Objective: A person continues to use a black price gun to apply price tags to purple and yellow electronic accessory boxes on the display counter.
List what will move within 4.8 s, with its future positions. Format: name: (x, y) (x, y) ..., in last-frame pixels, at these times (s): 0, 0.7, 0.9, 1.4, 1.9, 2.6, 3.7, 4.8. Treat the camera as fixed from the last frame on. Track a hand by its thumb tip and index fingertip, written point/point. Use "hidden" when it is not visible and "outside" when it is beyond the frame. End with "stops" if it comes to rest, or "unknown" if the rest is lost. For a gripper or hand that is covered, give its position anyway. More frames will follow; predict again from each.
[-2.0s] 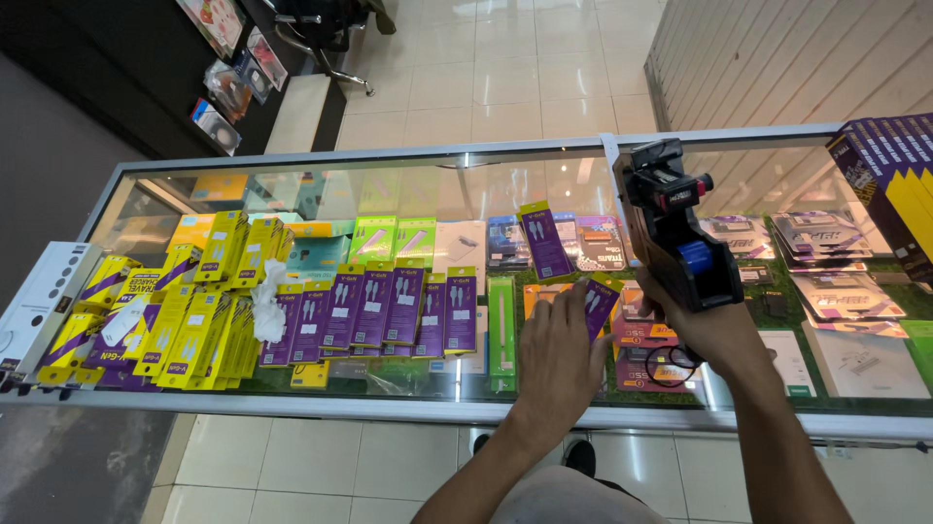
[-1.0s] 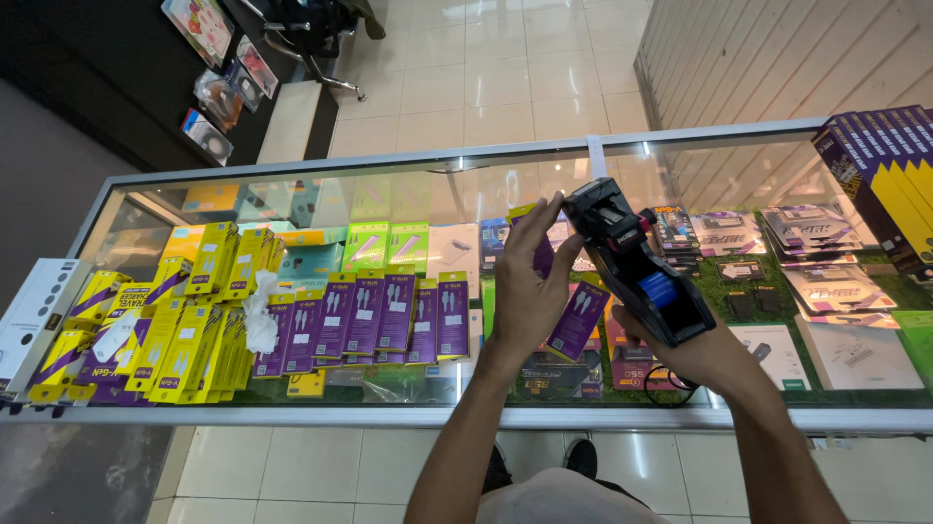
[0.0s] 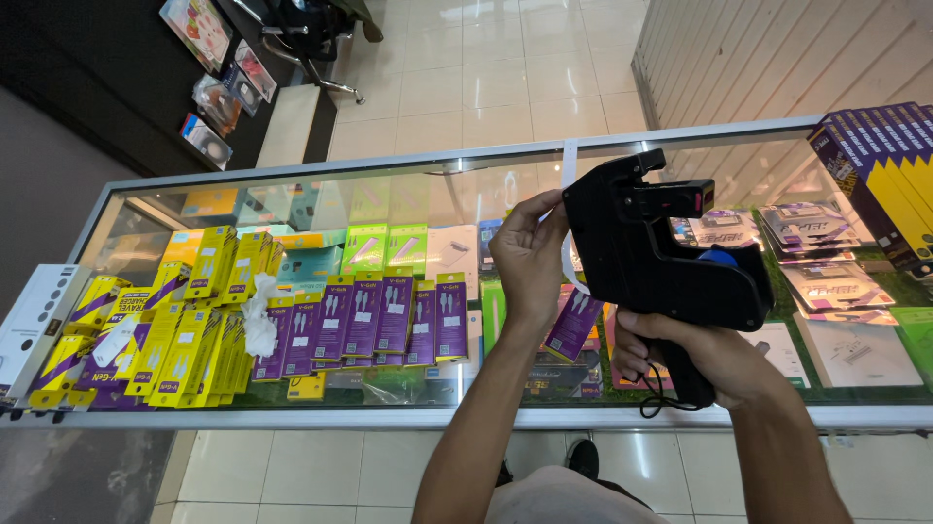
black price gun: (659, 259) (737, 206) (735, 199) (715, 208) (705, 209) (698, 224) (582, 260) (618, 234)
purple and yellow cable box: (573, 323) (573, 323) (573, 323) (573, 323) (573, 323) (573, 323) (576, 338) (448, 303)
left hand: (568, 208)/(562, 196) (562, 222)/(564, 221) (599, 247)/(602, 254) (605, 260)/(608, 273) (610, 279)/(613, 291) (605, 294)/(609, 288) (586, 340)/(571, 314) (471, 323)/(442, 310)
right hand: (616, 318)/(645, 348) (665, 251)/(651, 269) (652, 249)/(640, 250) (627, 277)/(633, 271) (624, 284)/(622, 276) (623, 301)/(638, 299) (606, 324)/(601, 313) (618, 293)/(633, 297)

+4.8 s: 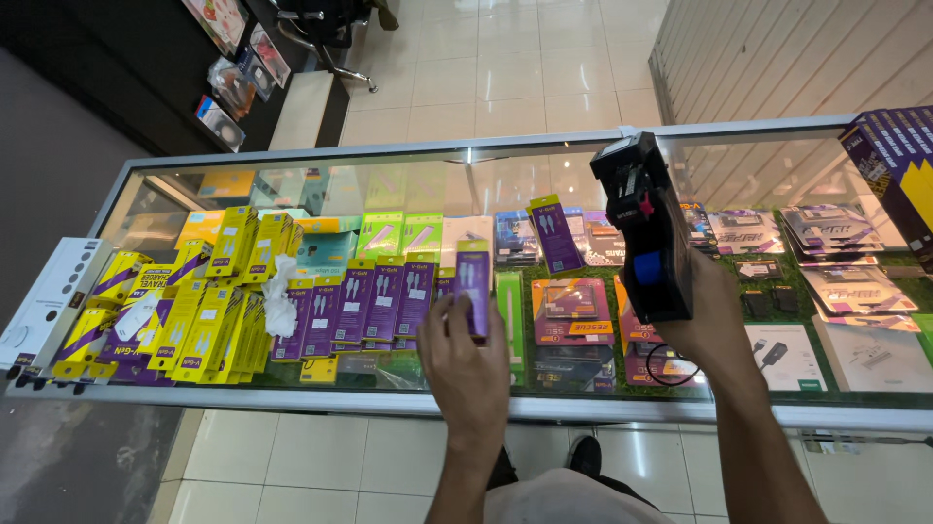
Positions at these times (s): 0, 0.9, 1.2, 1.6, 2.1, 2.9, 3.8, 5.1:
black price gun: (644, 226) (618, 240) (625, 238) (632, 231) (628, 248) (616, 273) (638, 269) (675, 244)
purple and yellow cable box: (472, 288) (447, 287) stops
purple and yellow cable box: (554, 234) (554, 234) (551, 228) (526, 242) (553, 293) (566, 308) stops
left hand: (493, 310)/(465, 296) (506, 280)/(487, 266) (605, 255)/(572, 223) (549, 281)/(535, 220) (575, 310)/(540, 271) (557, 244)/(539, 194) (540, 233)/(538, 216) (607, 309)/(604, 316)
right hand: (642, 286)/(657, 290) (625, 299)/(636, 282) (628, 295)/(637, 279) (638, 287)/(644, 280) (610, 302)/(616, 297) (608, 331)/(628, 346) (593, 333)/(598, 355) (605, 310)/(616, 308)

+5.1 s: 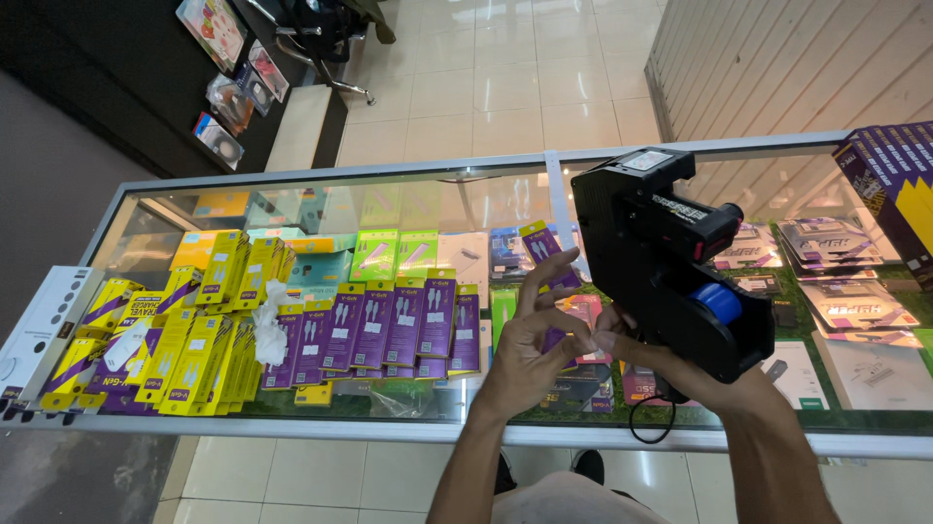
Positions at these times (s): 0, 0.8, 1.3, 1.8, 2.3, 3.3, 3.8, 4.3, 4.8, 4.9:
black price gun: (663, 269) (540, 266) (534, 272) (537, 266) (597, 251) (635, 296) (647, 311) (643, 303) (660, 310) (669, 299)
purple and yellow cable box: (554, 332) (548, 333) (550, 338) (551, 339) (536, 318) hidden hidden hidden hidden hidden
left hand: (595, 338)/(592, 346) (563, 363)/(540, 304) (565, 363)/(541, 315) (568, 362)/(540, 317) (557, 336)/(532, 306) (575, 266)/(560, 204) (581, 273)/(573, 213) (576, 272)/(574, 217) (575, 273)/(574, 223) (570, 268)/(575, 222)
right hand: (595, 337)/(605, 335) (569, 319)/(561, 310) (562, 326)/(566, 313) (547, 309)/(569, 298) (576, 315)/(578, 288) (603, 358)/(626, 393) (620, 356)/(630, 355) (626, 359)/(634, 357) (629, 365)/(632, 368) (629, 358)/(637, 394)

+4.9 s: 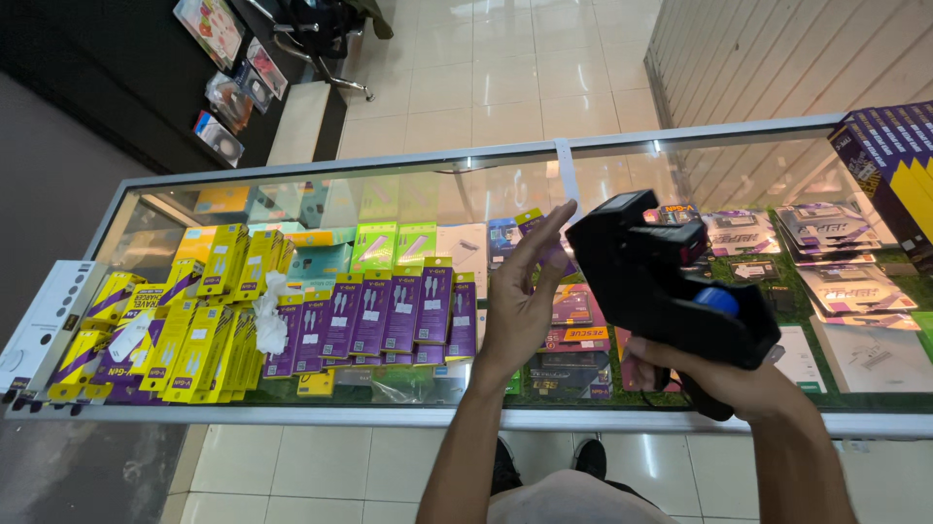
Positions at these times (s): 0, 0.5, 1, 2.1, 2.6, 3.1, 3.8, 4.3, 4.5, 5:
black price gun: (663, 284) (692, 273) (711, 260) (635, 223) (544, 248) (590, 184) (536, 181) (528, 185) (533, 190) (602, 215)
purple and yellow cable box: hidden hidden hidden (521, 312) (519, 310) (492, 287) (485, 291) stops
purple and yellow cable box: (541, 239) (541, 239) (541, 239) (541, 239) (541, 239) (541, 239) (544, 251) (551, 256) (551, 257) (544, 265)
left hand: (563, 253)/(568, 208) (599, 239)/(598, 217) (567, 236)/(572, 234) (541, 301)/(525, 249) (549, 344)/(513, 294) (528, 318)/(512, 298) (560, 273)/(541, 241) (559, 275)/(544, 255) (563, 272)/(546, 252) (582, 288)/(549, 275)
right hand: (624, 343)/(632, 378) (683, 347)/(691, 362) (681, 333)/(679, 341) (578, 300)/(586, 292) (547, 307)/(559, 295) (586, 252)/(595, 241) (550, 243)/(558, 226) (540, 235)/(557, 222) (560, 243)/(568, 228) (609, 272)/(638, 252)

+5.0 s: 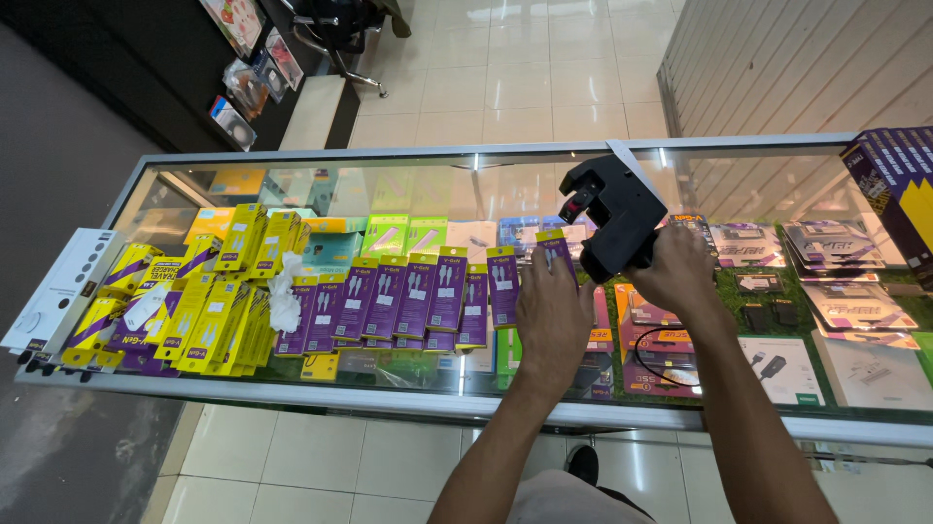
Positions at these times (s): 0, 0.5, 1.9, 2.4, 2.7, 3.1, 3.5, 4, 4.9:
black price gun: (615, 215) (619, 237) (613, 243) (613, 243) (613, 243) (613, 243) (620, 228) (653, 232) (664, 242)
purple and yellow cable box: (557, 259) (547, 281) (529, 295) stops
crumpled white paper: (284, 294) (284, 294) (284, 294) (284, 294) (284, 294) (284, 294) (287, 276) (284, 271) (544, 262)
purple and yellow cable box: (386, 298) (386, 298) (386, 298) (388, 279) (386, 281) (384, 288) stops
left hand: (592, 285)/(560, 271) (574, 308)/(541, 293) (353, 324)/(332, 283) (398, 305)/(371, 265) (394, 307)/(370, 275) (410, 300)/(351, 278) (304, 293)/(303, 272) (284, 298)/(283, 281) (457, 298)/(450, 267)
right hand: (618, 272)/(647, 254) (620, 287)/(658, 259) (413, 356)/(414, 263) (409, 356)/(415, 257) (412, 357)/(415, 256) (429, 371)/(429, 250) (562, 269)/(563, 230) (576, 286)/(612, 250) (524, 268)/(508, 252)

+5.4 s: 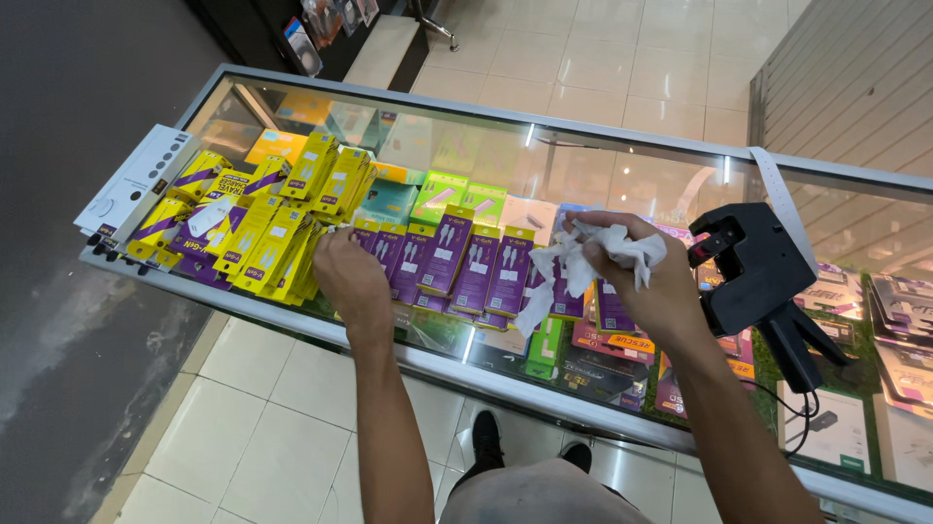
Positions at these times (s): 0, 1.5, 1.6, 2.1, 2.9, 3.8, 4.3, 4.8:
purple and yellow cable box: (615, 304) (615, 304) (615, 304) (636, 289) (610, 305) (610, 305) (635, 299) (652, 243)
crumpled white paper: (598, 259) (657, 270) (659, 281) (704, 254) (612, 285) (640, 275) (732, 265) (666, 222)
purple and yellow cable box: (360, 240) (360, 240) (360, 240) (360, 240) (360, 240) (439, 155) stops
purple and yellow cable box: (385, 256) (385, 256) (385, 256) (385, 256) (385, 256) (454, 175) (445, 184) (445, 184)
purple and yellow cable box: (411, 265) (411, 265) (411, 265) (411, 265) (411, 265) (475, 186) (464, 197) (464, 197)
purple and yellow cable box: (446, 250) (446, 250) (446, 250) (446, 250) (446, 250) (509, 188) (504, 194) (504, 194)
purple and yellow cable box: (477, 269) (477, 269) (477, 269) (477, 269) (477, 269) (523, 222) (515, 227) (515, 227)
left hand: (352, 240)/(353, 228) (620, 270)/(621, 244) (627, 272)/(627, 246) (641, 266)/(614, 233) (409, 267)/(347, 255) (487, 189)/(453, 156) (638, 331)/(628, 298) (641, 252)/(648, 212)
right hand: (581, 250)/(580, 214) (667, 253)/(643, 206) (661, 270)/(641, 206) (696, 249)/(694, 228) (624, 285)/(621, 280) (660, 281)/(655, 268) (755, 269)/(755, 237) (653, 282)/(666, 240)

